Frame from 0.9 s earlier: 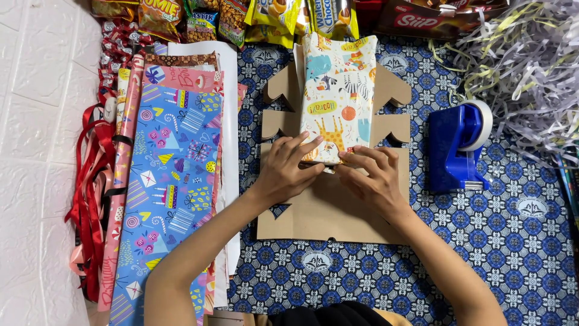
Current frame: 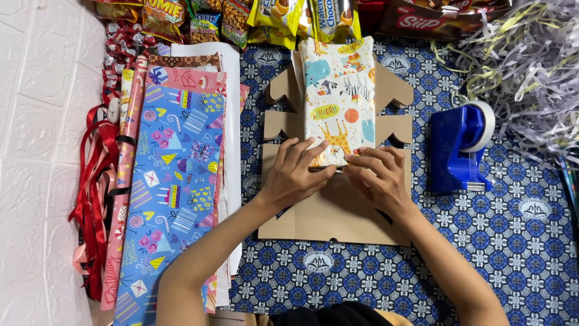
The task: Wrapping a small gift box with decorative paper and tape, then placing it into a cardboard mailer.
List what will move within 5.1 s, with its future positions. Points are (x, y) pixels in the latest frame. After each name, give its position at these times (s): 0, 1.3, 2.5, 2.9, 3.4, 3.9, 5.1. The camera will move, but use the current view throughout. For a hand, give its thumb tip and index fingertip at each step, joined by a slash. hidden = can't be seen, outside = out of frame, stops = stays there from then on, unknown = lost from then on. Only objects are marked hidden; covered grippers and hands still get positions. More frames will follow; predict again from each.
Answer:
piece of clear tape: hidden hidden hidden hidden (476, 159) (480, 185) (448, 203)
left hand: (330, 172)/(332, 167) (329, 168)/(336, 164) (319, 162)/(338, 163) stops
right hand: (347, 170)/(344, 168) (348, 168)/(345, 170) (355, 164)/(348, 162) (483, 158)/(480, 149) (480, 163)/(474, 175) (487, 196)/(478, 207) (446, 208)/(435, 207)

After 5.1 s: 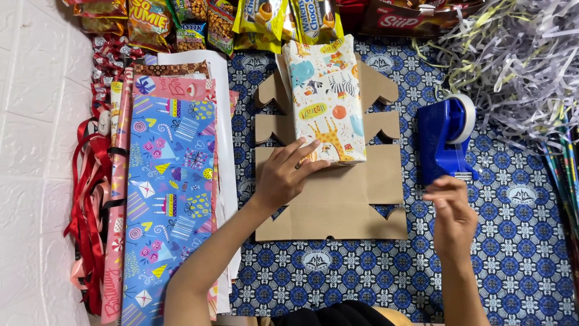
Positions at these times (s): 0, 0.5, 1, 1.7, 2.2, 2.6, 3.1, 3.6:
piece of clear tape: (438, 194) (339, 166) (337, 164) (335, 161) stops
right hand: (436, 198)/(426, 198) (340, 173)/(336, 168) (337, 169)/(336, 164) (333, 166)/(334, 156) (331, 166)/(334, 152) (334, 170)/(343, 149) (341, 163)/(333, 154) (347, 158)/(341, 139)

